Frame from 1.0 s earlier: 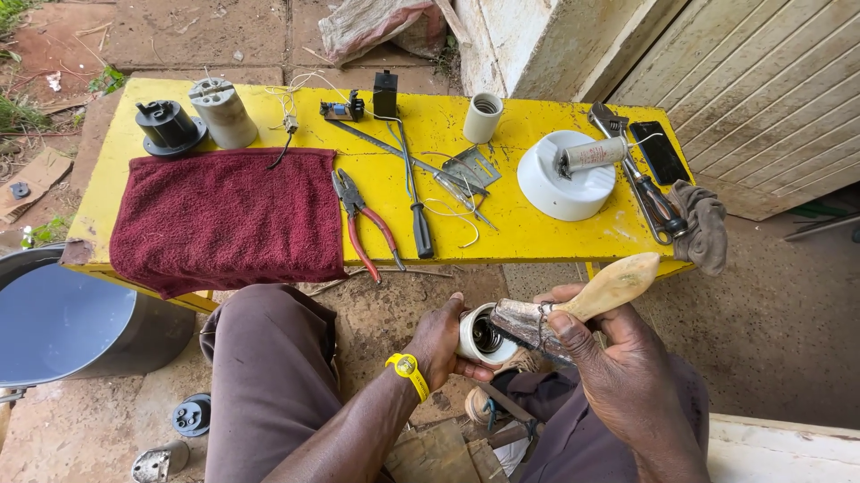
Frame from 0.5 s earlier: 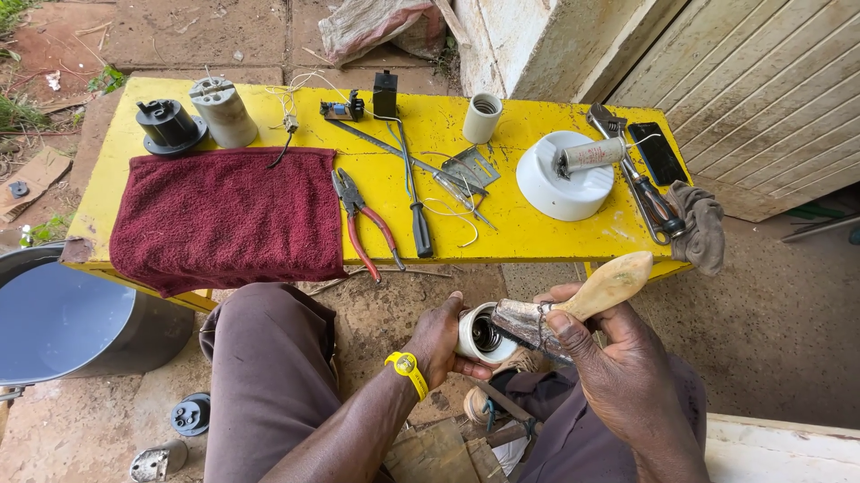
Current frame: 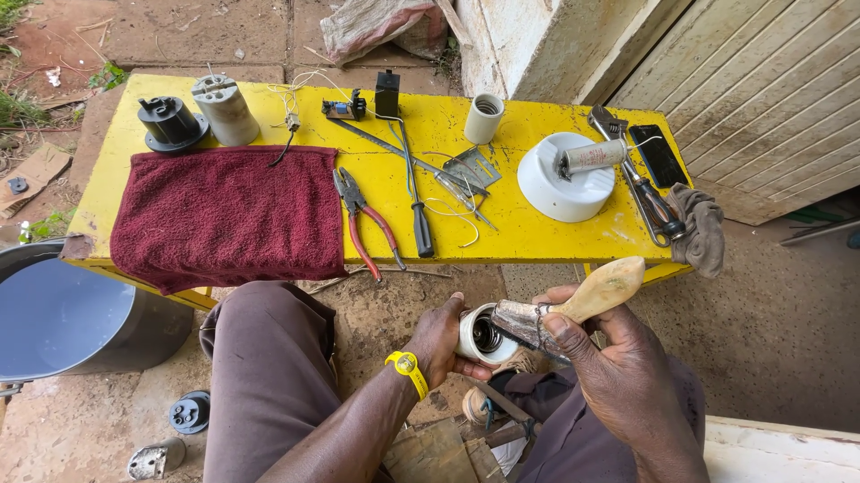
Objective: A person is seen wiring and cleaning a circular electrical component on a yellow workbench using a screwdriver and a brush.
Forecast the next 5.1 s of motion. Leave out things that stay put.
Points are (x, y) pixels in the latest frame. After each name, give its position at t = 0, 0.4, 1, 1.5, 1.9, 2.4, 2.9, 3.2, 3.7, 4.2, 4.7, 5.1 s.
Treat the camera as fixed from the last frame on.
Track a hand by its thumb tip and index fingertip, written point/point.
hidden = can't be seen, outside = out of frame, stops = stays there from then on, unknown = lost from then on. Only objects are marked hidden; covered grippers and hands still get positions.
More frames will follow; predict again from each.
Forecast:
wooden-handled paintbrush: (560, 317) (566, 317) (568, 361) (544, 355) (551, 352) (558, 334) (568, 351) (555, 357) (547, 357) (546, 355) (583, 352) (587, 354)
white ceramic lamp socket: (485, 335) (485, 336) (482, 339) (477, 337) (474, 338) (480, 362) (476, 347) (471, 351) (459, 342) (475, 322) (487, 324) (485, 328)
left hand: (463, 293)/(485, 323) (462, 293)/(490, 324) (468, 286)/(479, 321) (461, 306)/(466, 329) (451, 298)/(456, 317) (485, 310)/(482, 318) (487, 310)/(479, 297) (496, 317)/(479, 273) (462, 289)/(454, 282) (519, 349)/(457, 251) (509, 364)/(489, 302) (497, 361)/(486, 307)
right hand: (552, 320)/(545, 302) (557, 320)/(553, 300) (572, 356)/(568, 339) (537, 373)/(537, 367) (539, 361)/(541, 345) (559, 323)/(558, 323) (580, 328)/(578, 321) (571, 337)/(572, 320) (551, 334)/(550, 329) (544, 339)/(543, 337) (586, 339)/(584, 334) (587, 349)/(582, 337)

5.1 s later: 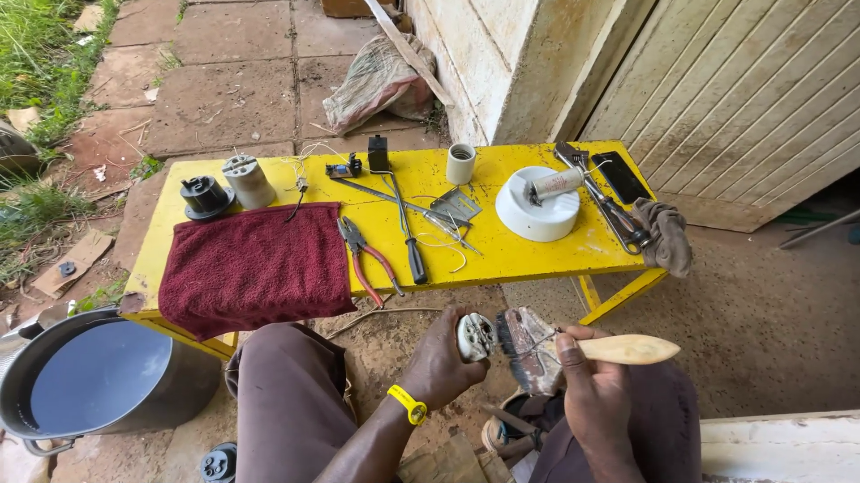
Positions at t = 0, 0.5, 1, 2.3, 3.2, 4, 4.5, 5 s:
wooden-handled paintbrush: (564, 350) (534, 361) (530, 341) (521, 383) (613, 321) (634, 217) (623, 218) (626, 205)
left hand: (488, 367)/(475, 320) (482, 369)/(474, 320) (487, 367)/(475, 325) (443, 302)/(458, 303) (441, 296)/(466, 303) (450, 297)/(471, 305) (451, 283)/(473, 297) (453, 284)/(471, 298)
right hand: (562, 344)/(560, 337) (532, 355)/(530, 350) (529, 338)/(528, 333) (515, 372)/(519, 371) (648, 292)/(629, 292) (640, 182)/(659, 185) (636, 172)/(683, 171) (557, 160)/(605, 170)

